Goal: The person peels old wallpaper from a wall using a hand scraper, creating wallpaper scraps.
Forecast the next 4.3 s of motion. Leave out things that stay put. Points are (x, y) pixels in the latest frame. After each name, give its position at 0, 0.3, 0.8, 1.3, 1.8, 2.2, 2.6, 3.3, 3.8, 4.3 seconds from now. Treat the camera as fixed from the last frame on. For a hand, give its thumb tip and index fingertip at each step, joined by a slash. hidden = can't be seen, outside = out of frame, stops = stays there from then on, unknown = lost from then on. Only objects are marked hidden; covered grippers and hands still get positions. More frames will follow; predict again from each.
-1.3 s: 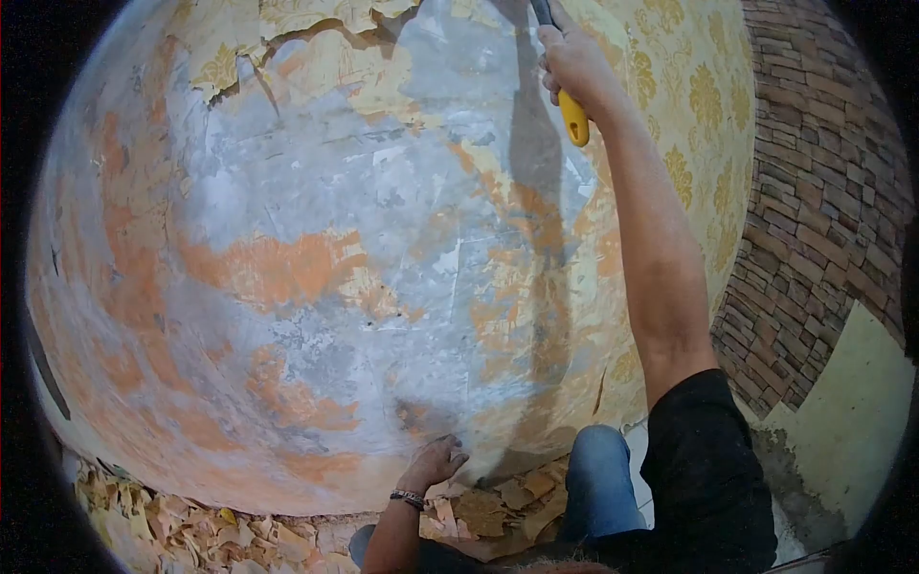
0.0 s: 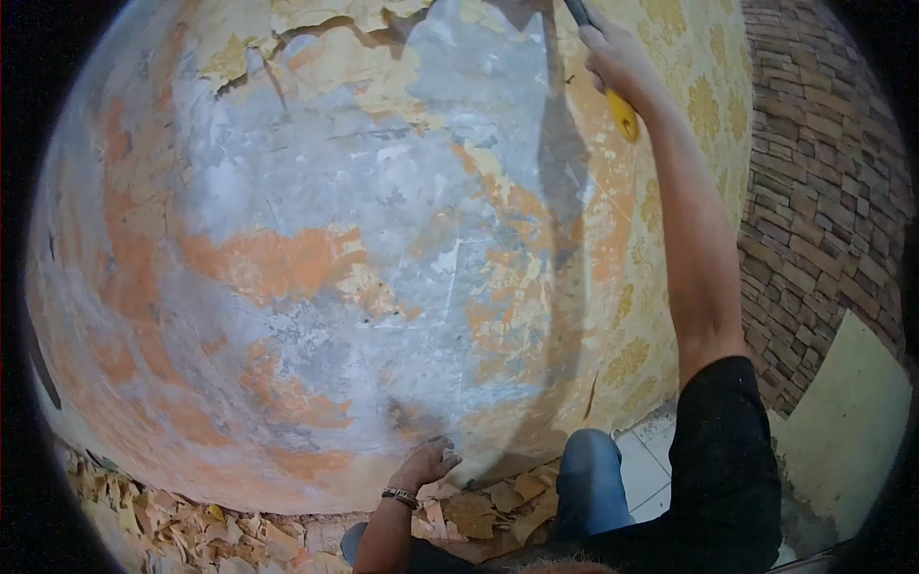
hand scraper with red, black and yellow handle: (579, 13) (610, 75) (559, 4) (565, 241) (653, 238) (592, 362) (584, 375) (570, 406) (564, 416) (564, 416)
left hand: (460, 460)/(449, 446) (461, 460)/(452, 448) (461, 461)/(451, 449) (502, 462)/(496, 445) (536, 447)/(529, 432) (525, 443)/(521, 425) (481, 392)/(468, 363) (464, 393)/(446, 366) (463, 399)/(449, 372) (460, 401)/(444, 374)
right hand: (588, 28)/(578, 3) (581, 1)/outside (553, 16)/outside (569, 283)/(582, 241) (636, 274)/(648, 244) (576, 382)/(579, 374) (568, 399)/(572, 390) (593, 399)/(582, 393) (586, 413)/(574, 405) (584, 409)/(577, 405)

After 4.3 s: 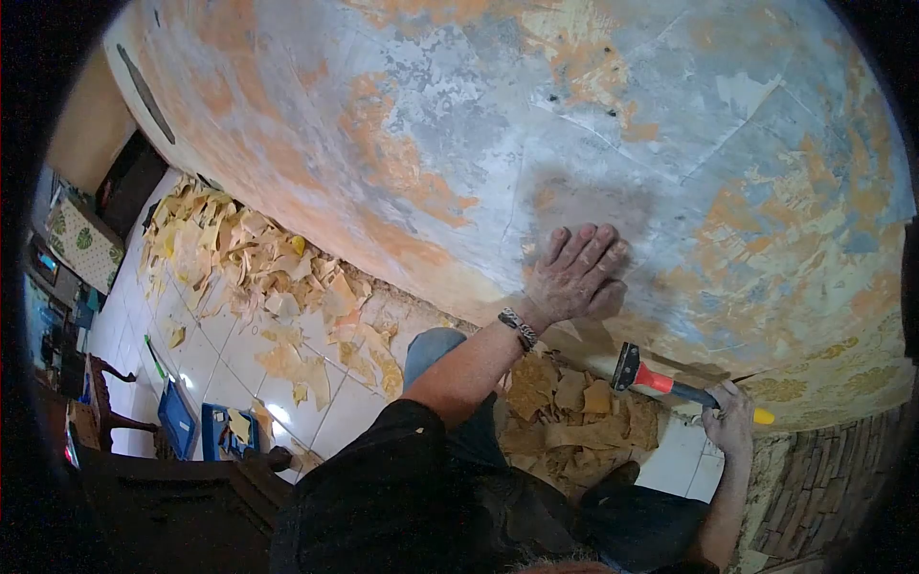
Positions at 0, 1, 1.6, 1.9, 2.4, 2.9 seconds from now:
left hand: (615, 287)/(621, 244) (493, 208)/(433, 179) (538, 238)/(480, 192) (538, 237)/(481, 193) (538, 238)/(482, 193) (580, 252)/(544, 200)

